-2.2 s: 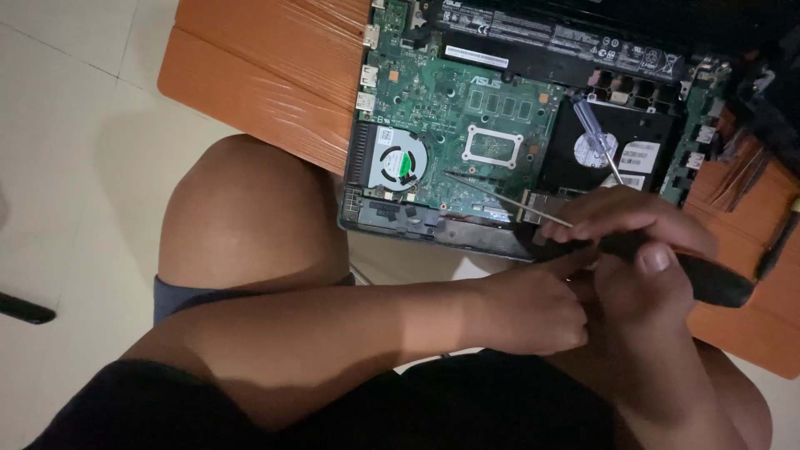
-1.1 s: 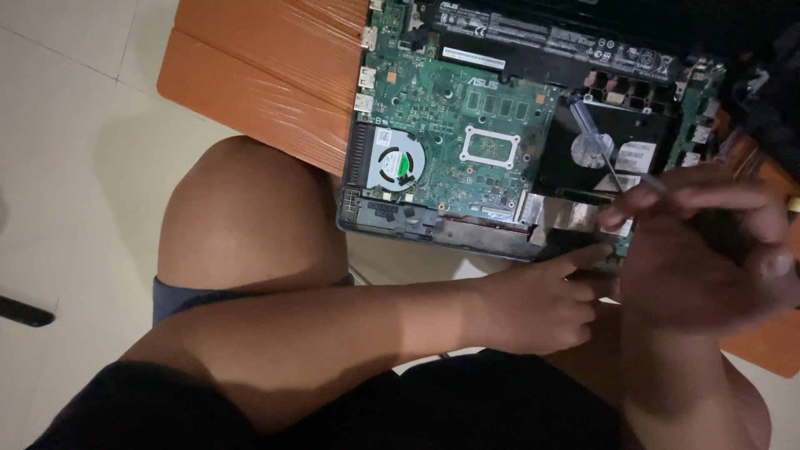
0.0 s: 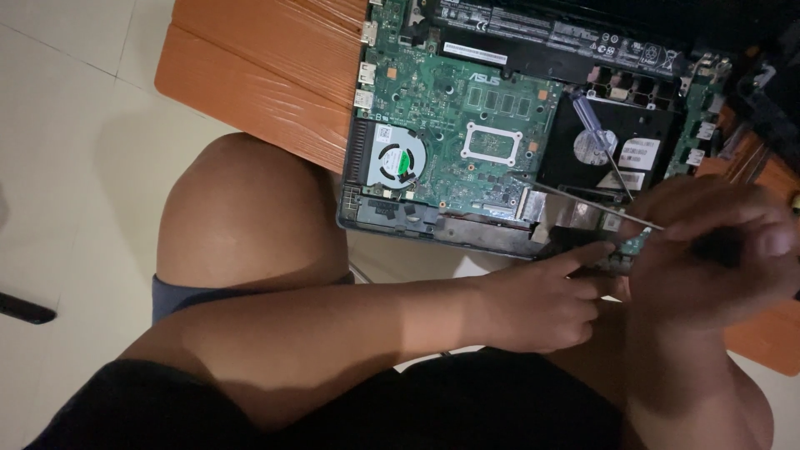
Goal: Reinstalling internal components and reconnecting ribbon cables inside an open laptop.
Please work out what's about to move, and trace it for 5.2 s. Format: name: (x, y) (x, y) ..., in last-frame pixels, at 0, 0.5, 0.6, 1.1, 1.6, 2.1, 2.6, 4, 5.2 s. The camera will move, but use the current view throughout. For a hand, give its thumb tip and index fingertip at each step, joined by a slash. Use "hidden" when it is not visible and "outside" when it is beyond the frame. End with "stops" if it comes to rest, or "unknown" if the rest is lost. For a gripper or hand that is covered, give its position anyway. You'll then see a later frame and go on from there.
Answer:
black and orange long screwdriver: (669, 231) (668, 235) (664, 245) (687, 221) (676, 236) (673, 251) (707, 249) (705, 191) (664, 173)
left hand: (578, 322)/(576, 322) (577, 323)/(575, 321) (575, 323)/(573, 324) (572, 324)/(568, 323) (577, 323)/(574, 322) (575, 325)/(570, 324) (571, 325)/(567, 323) (591, 345)/(589, 331) (568, 339)/(571, 325)
right hand: (780, 232)/(681, 238) (783, 243)/(699, 239) (733, 253)/(687, 257) (798, 197)/(718, 218) (767, 222)/(699, 242) (768, 233)/(690, 260) outside/(723, 254) (753, 216)/(691, 180) (656, 175)/(664, 153)

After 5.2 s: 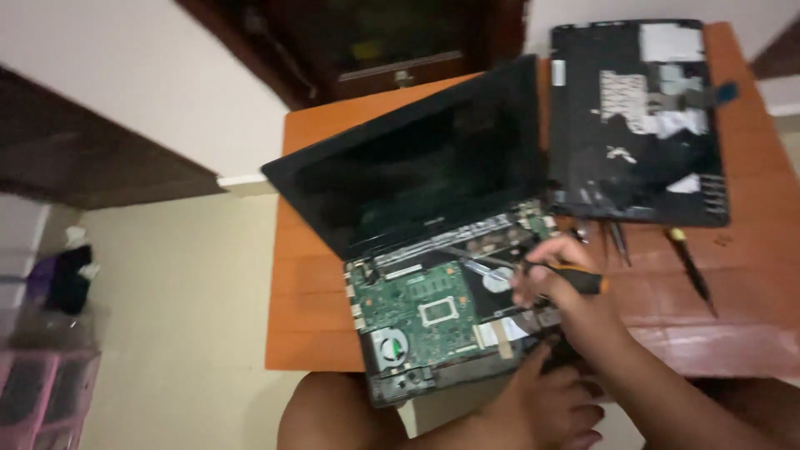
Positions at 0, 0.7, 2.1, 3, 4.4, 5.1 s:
black and orange long screwdriver: (544, 273) (544, 306) (543, 311) (543, 313) (546, 300) (550, 297)
right hand: (539, 276)/(535, 262) (535, 313)/(523, 299) (527, 307)/(519, 298) (527, 305)/(522, 309) (539, 285)/(531, 299) (547, 280)/(541, 293)

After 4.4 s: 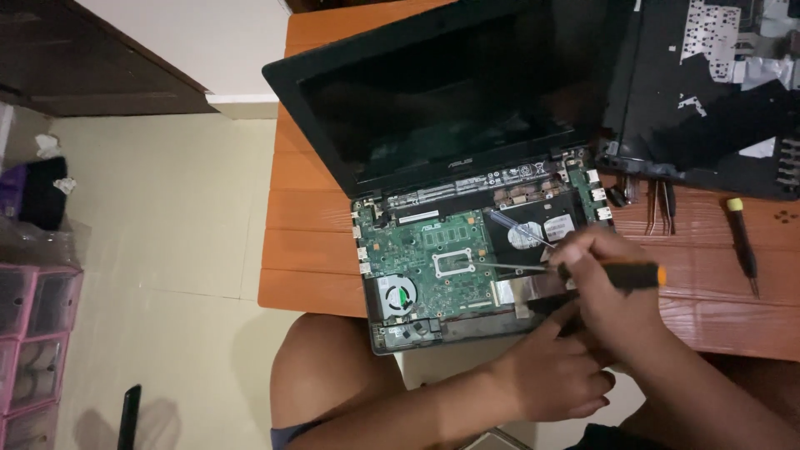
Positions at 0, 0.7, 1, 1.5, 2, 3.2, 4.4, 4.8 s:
black and orange long screwdriver: (575, 270) (581, 267) (578, 271) (580, 268) (581, 287) (613, 185) (775, 149) (777, 147)
left hand: (605, 396)/(602, 381) (605, 399)/(603, 381) (606, 398)/(603, 381) (608, 399)/(604, 381) (525, 294)/(542, 286) (501, 210)/(484, 158) (523, 239)/(528, 232) (521, 241)/(528, 233)
right hand: (569, 254)/(557, 268) (578, 248)/(570, 262) (574, 253)/(566, 264) (578, 251)/(565, 262) (565, 282)/(561, 291) (653, 211)/(667, 176) (762, 169)/(786, 120) (769, 177)/(777, 167)

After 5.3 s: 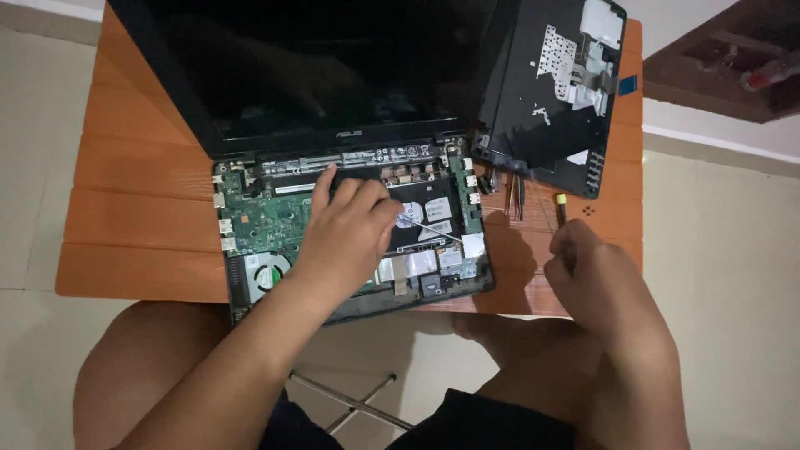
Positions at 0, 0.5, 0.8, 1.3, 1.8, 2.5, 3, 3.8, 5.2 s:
black and orange long screwdriver: (556, 240) (546, 245) (538, 229) (523, 223) stops
clear blue-handled tester screwdriver: (421, 226) (421, 226) (421, 226) (440, 236) (537, 199) (561, 217) stops
black precision screwdriver with yellow cap: (561, 210) (561, 210) (561, 210) (561, 210) (561, 210) (561, 210) (561, 210) (561, 210) (499, 191)
left hand: (389, 219)/(395, 213) (387, 219)/(394, 212) (387, 219)/(395, 212) (424, 235)/(424, 232) (430, 238)/(444, 198) (432, 239)/(439, 225) (432, 237)/(440, 222) (438, 222)/(443, 221) (283, 218)/(286, 215)
right hand: (562, 265)/(557, 253) (538, 246)/(540, 237) (525, 235)/(534, 215) (439, 250)/(437, 230) (537, 221)/(547, 220) (615, 216)/(616, 210) (610, 212)/(613, 210) (448, 226)/(448, 225) (530, 181)/(531, 173)

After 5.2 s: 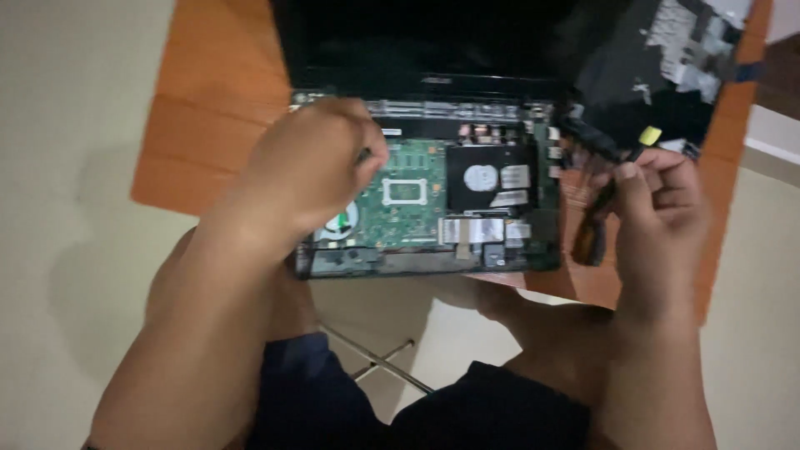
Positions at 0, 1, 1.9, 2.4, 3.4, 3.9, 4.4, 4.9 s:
black precision screwdriver with yellow cap: (621, 172) (482, 194) (479, 192) (483, 189) (471, 197) (467, 198) (464, 199) (460, 203)
left hand: (371, 163)/(373, 161) (343, 168)/(342, 181) (345, 179)/(340, 188) (347, 184)/(344, 186) (342, 176)/(346, 182) (343, 188)/(349, 193) (352, 191)/(353, 197) (343, 195)/(352, 198)
right hand: (631, 171)/(637, 163) (485, 189)/(484, 179) (484, 189)/(479, 181) (488, 190)/(483, 178) (477, 190)/(473, 181) (473, 194)/(467, 184) (468, 198)/(463, 186) (460, 202)/(458, 188)

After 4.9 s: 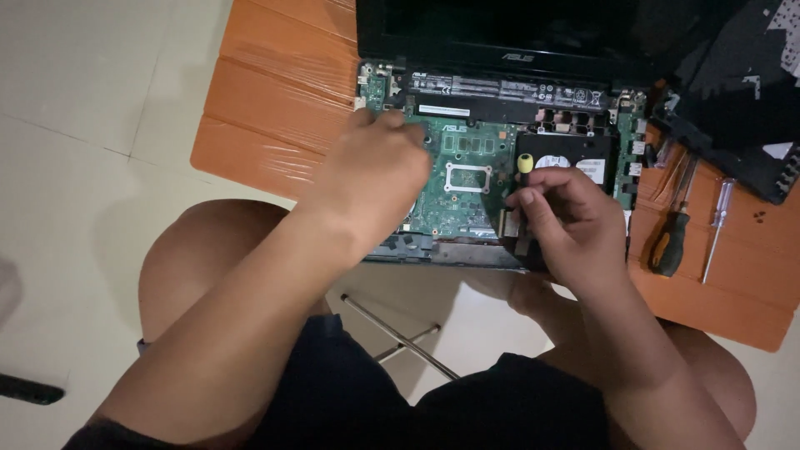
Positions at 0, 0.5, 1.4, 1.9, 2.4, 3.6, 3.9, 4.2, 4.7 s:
black precision screwdriver with yellow cap: (522, 198) (674, 151) (566, 141) (459, 155) (444, 159) (426, 169) (436, 162) stops
left hand: (395, 177)/(404, 180) (397, 169)/(403, 182) (394, 171)/(399, 180) (392, 156)/(400, 176) (395, 153)/(395, 164) (405, 107)/(423, 106) (422, 183)/(422, 161) (416, 178)/(420, 159) (421, 182)/(422, 164)
right hand: (521, 196)/(521, 180) (689, 146)/(683, 141) (576, 140)/(592, 128) (476, 149)/(488, 136) (457, 161)/(471, 144) (420, 178)/(433, 163) (431, 182)/(435, 165) (421, 175)/(419, 156) (419, 176)/(422, 148)

